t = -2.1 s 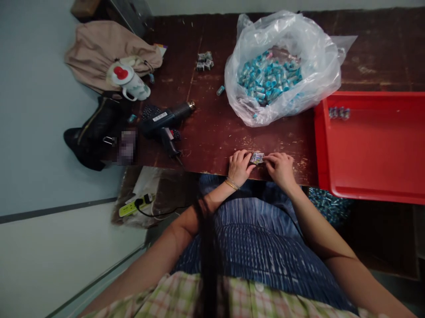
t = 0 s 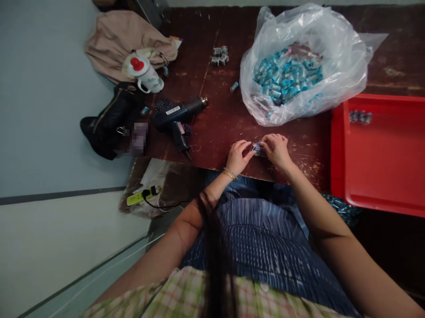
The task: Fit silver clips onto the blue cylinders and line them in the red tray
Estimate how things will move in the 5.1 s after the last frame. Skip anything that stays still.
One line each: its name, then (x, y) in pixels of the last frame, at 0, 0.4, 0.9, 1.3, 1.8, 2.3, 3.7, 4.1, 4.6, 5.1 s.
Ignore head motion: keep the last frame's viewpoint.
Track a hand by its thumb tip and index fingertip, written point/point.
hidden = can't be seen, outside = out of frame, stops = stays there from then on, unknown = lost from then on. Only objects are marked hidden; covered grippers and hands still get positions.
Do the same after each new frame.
pile of printed silver sleeves: (258, 150) (257, 152) (248, 158) (261, 151) (261, 151) (261, 151) (261, 151) (261, 151) (261, 151) (257, 150)
small blue cylinder: hidden hidden hidden hidden hidden (262, 145) (264, 171) (269, 167) (324, 146) (378, 125)
printed silver sleeve: hidden (256, 142) (233, 151) (241, 152) (245, 152) (251, 154) (263, 173) (268, 169) hidden hidden
left hand: (252, 151)/(252, 145) (253, 141)/(253, 144) (233, 152)/(234, 154) (242, 154)/(240, 157) (246, 154)/(242, 157) (252, 159)/(248, 160) (266, 172)/(266, 169) (269, 169)/(268, 158) (259, 166)/(257, 161) (251, 163)/(252, 159)
right hand: (262, 143)/(260, 146) (261, 140)/(259, 141) (248, 156)/(248, 157) (264, 132)/(264, 129) (276, 99)/(275, 95) (261, 150)/(263, 143) (265, 171)/(261, 173) (263, 172)/(264, 169) unknown

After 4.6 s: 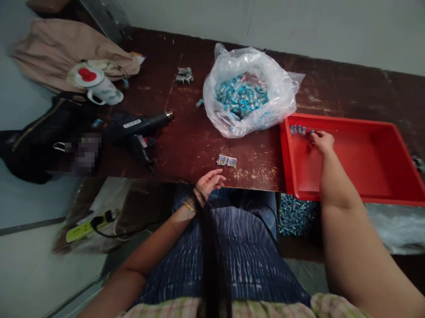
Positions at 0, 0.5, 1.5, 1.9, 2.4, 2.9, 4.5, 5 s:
small blue cylinder: (275, 152) (310, 134) stops
small blue cylinder: hidden hidden (231, 111) (236, 122) (225, 151) (232, 157) (230, 177) (264, 158)
printed silver sleeve: hidden hidden (219, 155) (215, 154) (217, 157) (221, 160) (232, 179) (263, 160)
left hand: (224, 175)/(223, 171) (219, 173)/(220, 169) (216, 155)/(215, 157) (213, 153)/(213, 156) (217, 158)/(214, 150) (225, 159)/(219, 164) (234, 175)/(235, 176) (232, 171)/(232, 167)

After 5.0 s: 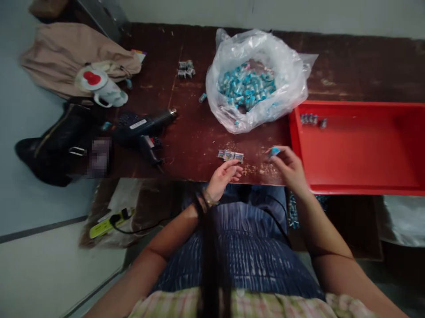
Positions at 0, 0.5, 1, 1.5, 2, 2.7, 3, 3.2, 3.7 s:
small blue cylinder: (274, 152) (328, 117) (325, 120) stops
small blue cylinder: hidden hidden hidden hidden hidden (228, 147) (228, 155) (231, 167) (233, 168)
printed silver sleeve: hidden hidden hidden (220, 151) (215, 151) (219, 158) (226, 160) (227, 170) (230, 171)
left hand: (239, 167)/(239, 163) (230, 168)/(228, 165) (218, 165)/(219, 163) (214, 160)/(215, 156) (216, 151)/(215, 157) (219, 161)/(216, 161) (227, 164)/(227, 163) (230, 167)/(231, 168) (233, 169)/(234, 168)
right hand: (272, 153)/(272, 149) (326, 112)/(321, 121) unknown

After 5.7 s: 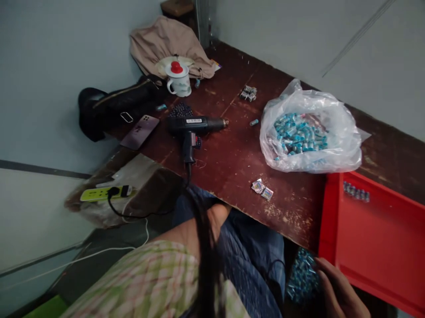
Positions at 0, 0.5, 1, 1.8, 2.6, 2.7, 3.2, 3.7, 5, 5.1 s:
small blue cylinder: hidden hidden hidden hidden hidden hidden (295, 144) (293, 220) (283, 230) (289, 231)
printed silver sleeve: hidden hidden hidden hidden (262, 190) (258, 191) (247, 190) (272, 212) (276, 225) (280, 225)
right hand: (321, 277)/(319, 263) (301, 270)/(302, 254) (267, 224)/(265, 218) (285, 195)/(280, 191) (263, 190)/(261, 192) (270, 176)/(268, 175) (285, 141)/(289, 145) (290, 216)/(293, 210) (281, 229)/(280, 232) (285, 228)/(284, 230)

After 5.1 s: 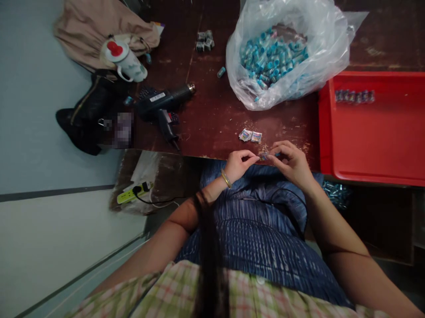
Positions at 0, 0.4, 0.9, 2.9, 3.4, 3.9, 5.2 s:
small blue cylinder: (267, 155) (270, 148) (274, 153) (380, 95) stops
left hand: (260, 157)/(258, 161) (263, 156)/(258, 160) (265, 161)/(264, 161) (240, 137)/(241, 136) (244, 132)/(243, 135) (242, 129)/(240, 133) (252, 139)/(252, 137)
right hand: (267, 156)/(269, 159) (274, 150)/(272, 150) (276, 154)/(278, 150) (374, 91)/(382, 82) (249, 133)/(250, 129) (244, 122)/(245, 125) (249, 131)/(256, 131)

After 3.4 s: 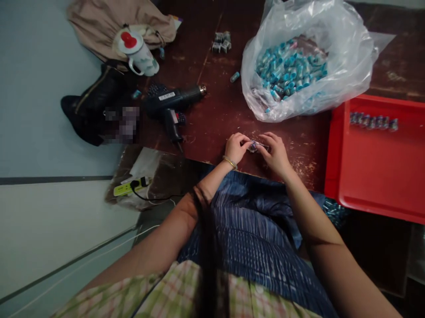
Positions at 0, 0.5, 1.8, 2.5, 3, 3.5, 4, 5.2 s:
small blue cylinder: hidden hidden (261, 146) (261, 165) (385, 132) (406, 125) (390, 126) (390, 126)
printed silver sleeve: (253, 145) (250, 142) (259, 152) (259, 166) (381, 137) hidden hidden hidden
left hand: (251, 143)/(249, 146) (249, 140)/(247, 144) (259, 154)/(260, 151) (265, 159)/(265, 159) (263, 158)/(262, 154) (241, 146)/(243, 143) (253, 147)/(248, 148) (238, 140)/(234, 142)
right hand: (256, 146)/(258, 141) (253, 134)/(253, 137) (258, 148)/(265, 148) (261, 163)/(262, 159) (371, 136)/(377, 140) (406, 118)/(406, 113) (286, 152)/(283, 148) (275, 90)/(270, 91)

